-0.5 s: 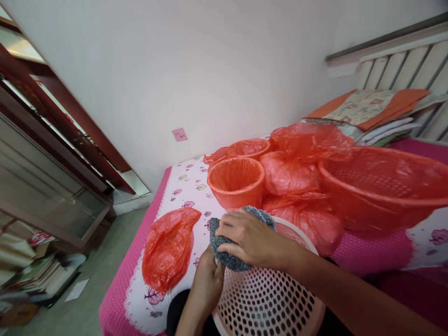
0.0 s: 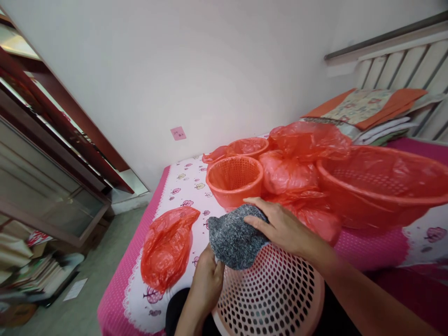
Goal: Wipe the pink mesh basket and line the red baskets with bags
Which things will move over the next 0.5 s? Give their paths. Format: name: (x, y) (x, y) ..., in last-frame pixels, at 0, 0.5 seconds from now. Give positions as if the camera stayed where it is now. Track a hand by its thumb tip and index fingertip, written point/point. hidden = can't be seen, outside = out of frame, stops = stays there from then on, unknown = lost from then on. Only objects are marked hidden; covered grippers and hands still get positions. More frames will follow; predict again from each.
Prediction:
right hand: (246, 214)/(243, 203) (250, 208)/(245, 214)

